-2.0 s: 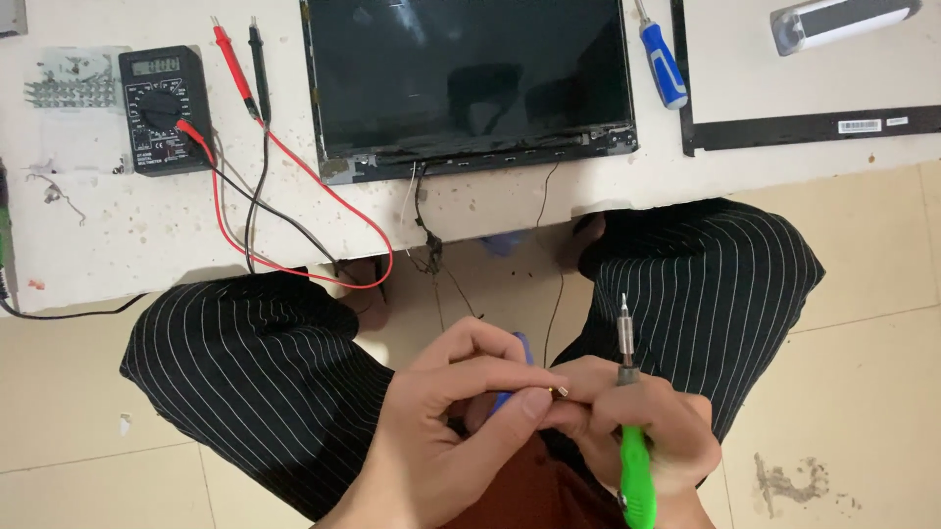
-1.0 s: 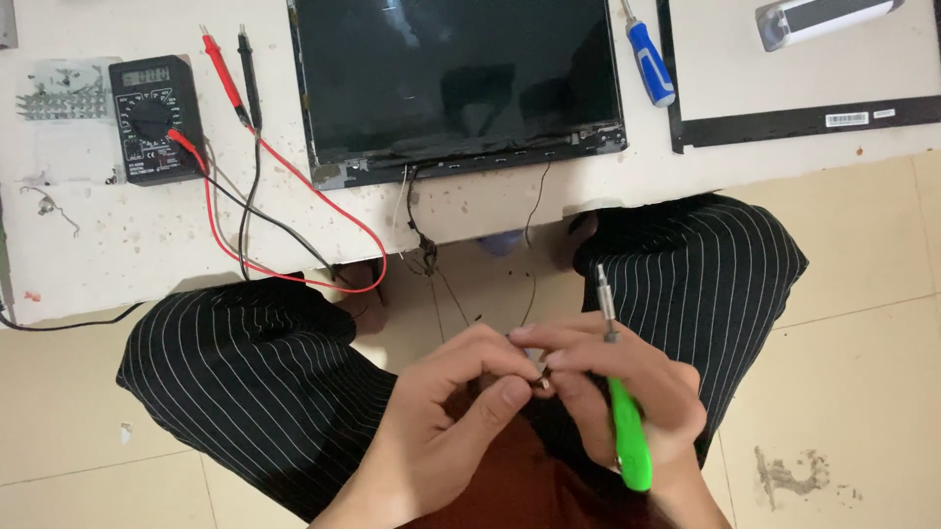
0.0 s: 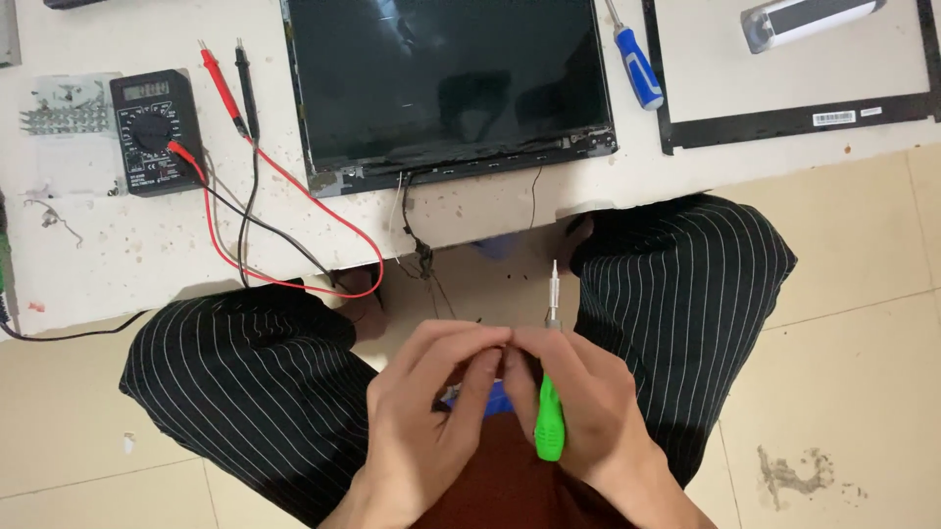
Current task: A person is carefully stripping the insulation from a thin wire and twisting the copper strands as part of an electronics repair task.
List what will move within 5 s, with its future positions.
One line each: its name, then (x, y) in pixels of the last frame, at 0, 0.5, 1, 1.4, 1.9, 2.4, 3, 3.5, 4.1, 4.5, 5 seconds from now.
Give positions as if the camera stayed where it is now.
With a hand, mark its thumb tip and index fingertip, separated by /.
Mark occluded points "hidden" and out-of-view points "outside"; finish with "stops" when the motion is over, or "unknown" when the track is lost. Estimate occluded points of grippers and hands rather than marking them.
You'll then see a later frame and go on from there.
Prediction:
green-handled screwdriver: (550, 367) (547, 378) (537, 375) (544, 370) (544, 380) (538, 370) (538, 365) (556, 389) (590, 378) (583, 358) (593, 335)
thin black wire: (507, 342) (497, 341) (495, 328) (502, 344) (493, 344) (493, 340) (483, 341) (503, 337) (505, 351) (513, 346) (506, 348)
left hand: (487, 354)/(503, 335) (466, 338)/(470, 329) (469, 337)/(477, 306) (489, 350)/(478, 346) (479, 350)/(470, 341) (484, 344)/(492, 355) (478, 350)/(481, 348) (491, 344)/(493, 339) (489, 344)/(488, 336) (505, 367)/(509, 352) (508, 369)/(513, 364)
right hand: (514, 363)/(502, 350) (499, 361)/(503, 357) (498, 346)/(503, 343) (507, 354)/(520, 349) (508, 377)/(503, 353) (505, 361)/(507, 344) (503, 350)/(500, 342) (510, 355)/(513, 347) (522, 366)/(535, 358) (524, 357)/(530, 354) (527, 338)/(539, 327)

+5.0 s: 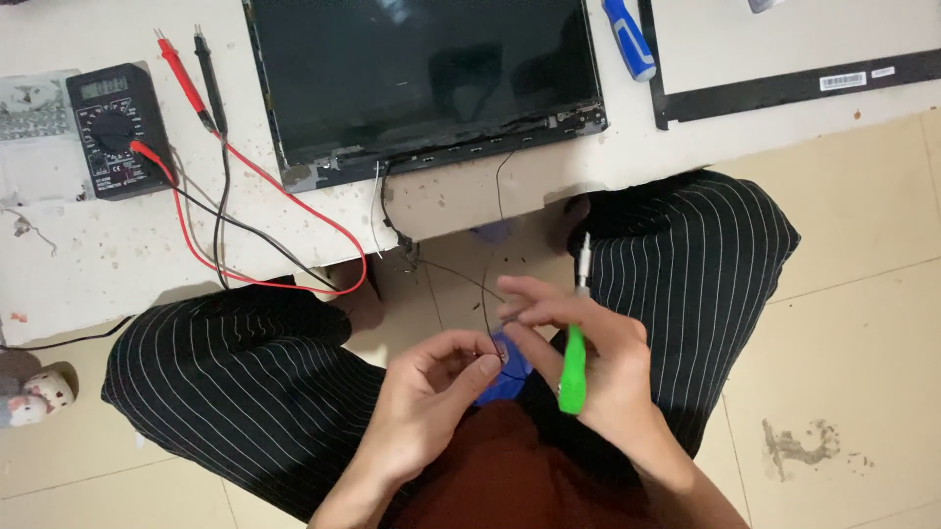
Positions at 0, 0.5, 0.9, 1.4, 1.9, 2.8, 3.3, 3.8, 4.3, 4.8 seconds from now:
green-handled screwdriver: (578, 328) (579, 351) (573, 353) (560, 333) (553, 294) (464, 66) (470, 100) (474, 135) (481, 108) (476, 99)
thin black wire: (493, 341) (508, 346) (514, 350) (495, 336) (464, 308) (395, 94) (395, 118) (391, 125) (395, 119) (394, 116)
left hand: (495, 363)/(501, 357) (493, 358)/(504, 347) (514, 381)/(514, 376) (521, 383)/(518, 371) (473, 318)/(478, 314) (390, 90)/(389, 101) (395, 128)/(395, 121) (387, 130)/(388, 125) (388, 127)/(392, 107) (396, 134)/(391, 118)
right hand: (510, 332)/(521, 322) (515, 360)/(535, 353) (517, 356)/(515, 358) (492, 352)/(542, 356) (490, 311)/(524, 315) (400, 99)/(438, 101) (402, 125)/(430, 123) (393, 135)/(431, 158) (409, 129)/(447, 113) (407, 135)/(440, 113)

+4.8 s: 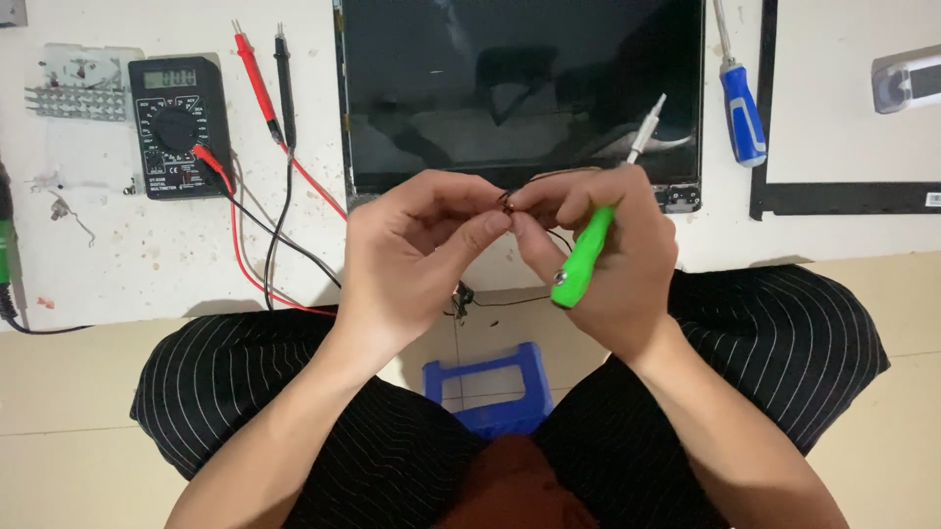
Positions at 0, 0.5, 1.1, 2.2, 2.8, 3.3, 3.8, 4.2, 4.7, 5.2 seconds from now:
green-handled screwdriver: (607, 207) (602, 202) (602, 197) (589, 223) (606, 216) (619, 208) (611, 220) (608, 222) (613, 210) (592, 247)
thin black wire: (507, 203) (502, 209) (509, 224) (505, 219) (509, 222) (522, 213) (516, 219) (521, 215) (522, 207) (508, 216)
left hand: (505, 222)/(501, 201) (497, 219)/(496, 208) (504, 233)/(497, 221) (502, 221)/(490, 219) (503, 227)/(481, 217) (507, 217)/(484, 194) (506, 222)/(478, 204) (512, 222)/(477, 206) (516, 225)/(489, 208) (501, 217)/(512, 206)
right hand: (516, 223)/(564, 216) (511, 229)/(555, 215) (519, 241)/(560, 210) (511, 246)/(546, 250) (526, 233)/(572, 223) (544, 222)/(576, 204) (532, 231)/(560, 212) (527, 233)/(559, 213) (535, 215)/(572, 203) (515, 239)/(537, 244)

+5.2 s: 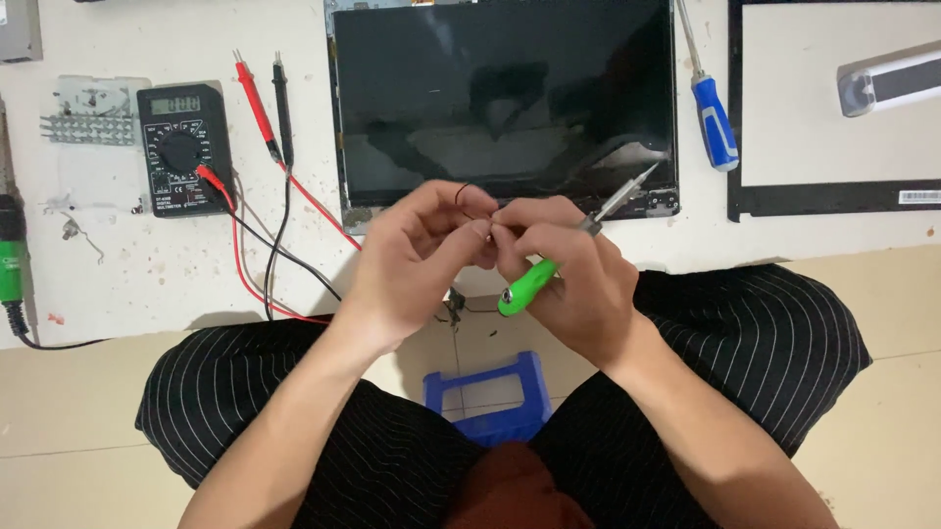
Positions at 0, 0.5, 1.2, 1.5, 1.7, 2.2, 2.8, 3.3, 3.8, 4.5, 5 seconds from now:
green-handled screwdriver: (568, 248) (564, 282) (568, 309) (570, 314) (574, 300) (566, 298) (586, 311) (608, 281) (596, 254) (586, 219) (586, 215)
thin black wire: (490, 222) (481, 233) (480, 247) (481, 251) (481, 246) (477, 247) (481, 268) (497, 260) (496, 248) (501, 240) (501, 240)
left hand: (484, 223)/(495, 213) (474, 237)/(482, 231) (476, 253)/(461, 254) (482, 254)/(470, 257) (483, 246)/(470, 247) (470, 244)/(443, 234) (474, 262)/(440, 255) (478, 254)/(432, 251) (482, 250)/(435, 260) (489, 247)/(436, 271) (488, 244)/(433, 256)
right hand: (496, 243)/(516, 247) (506, 267)/(509, 272) (521, 289)/(512, 292) (525, 286)/(491, 257) (520, 302)/(513, 297) (496, 273)/(496, 283) (509, 302)/(523, 308) (514, 268)/(557, 286) (516, 254)/(553, 251) (515, 244)/(546, 229) (514, 240)/(551, 224)

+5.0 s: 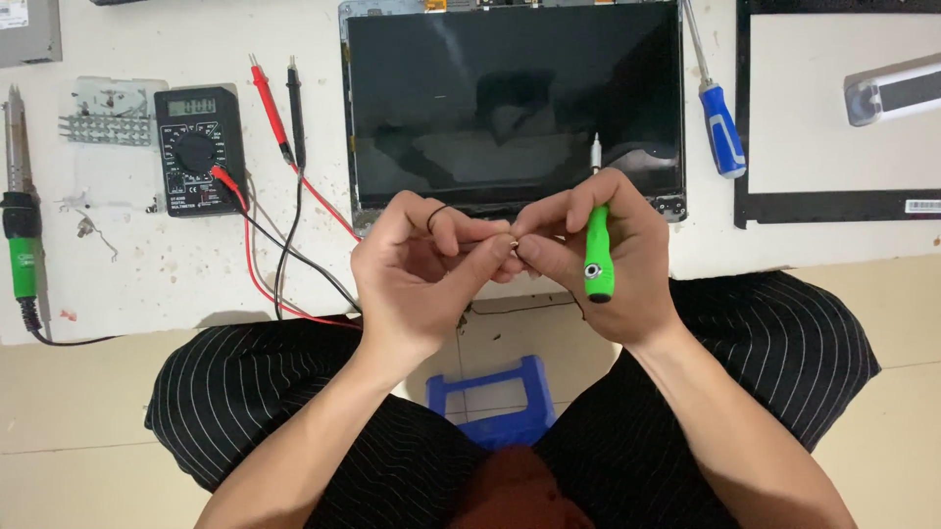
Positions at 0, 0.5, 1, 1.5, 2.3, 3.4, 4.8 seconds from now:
green-handled screwdriver: (598, 220) (601, 228) (623, 219) (599, 217) (608, 233) (594, 221) (605, 229)
thin black wire: (515, 244) (516, 266) (507, 232) (502, 235) (510, 241) (501, 240) (509, 225)
left hand: (501, 247)/(448, 259) (506, 264)/(467, 249) (486, 222)/(462, 234) (488, 231)/(448, 239) (487, 230)/(470, 227) (491, 244)/(456, 252) (491, 232)/(505, 224)
right hand: (526, 244)/(563, 228) (525, 266)/(559, 243) (553, 236)/(599, 238) (518, 239)/(552, 224) (525, 250)/(552, 242) (523, 236)/(551, 230) (523, 230)/(574, 239)

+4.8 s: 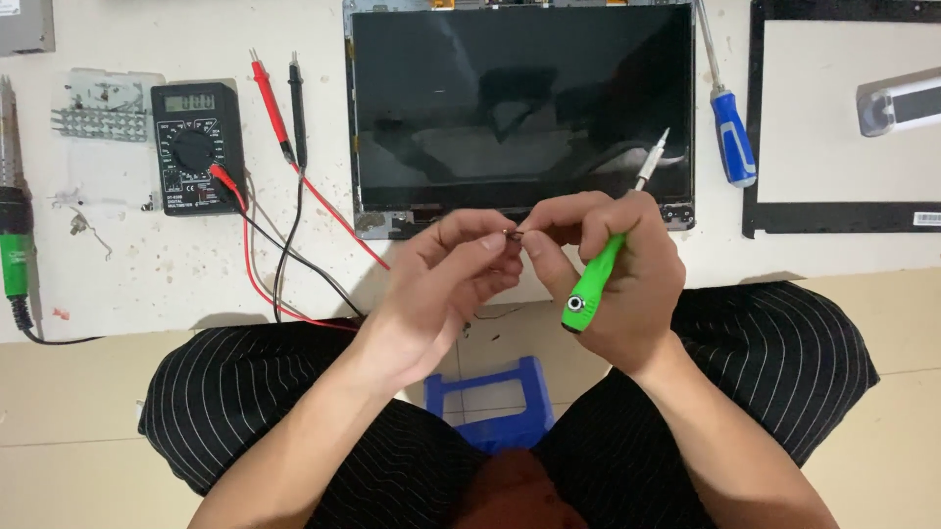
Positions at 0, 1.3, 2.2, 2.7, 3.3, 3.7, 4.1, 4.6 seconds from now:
green-handled screwdriver: (616, 240) (613, 229) (585, 244) (616, 245) (617, 240) (654, 231) (649, 271) (623, 289)
thin black wire: (516, 232) (507, 223) (509, 234) (506, 235) (511, 247) (498, 250) (490, 242) (487, 243)
left hand: (497, 238)/(511, 230) (508, 247)/(523, 233) (509, 245)/(515, 239) (501, 245)/(504, 237) (505, 253)/(505, 242) (501, 260)/(503, 258) (496, 251)/(497, 246) (493, 253)/(490, 247)
right hand: (531, 239)/(584, 250) (524, 245)/(585, 234) (524, 241)/(560, 258) (536, 239)/(586, 248) (527, 245)/(586, 256) (666, 209)/(602, 203) (648, 228)/(593, 256) (610, 256)/(558, 260)

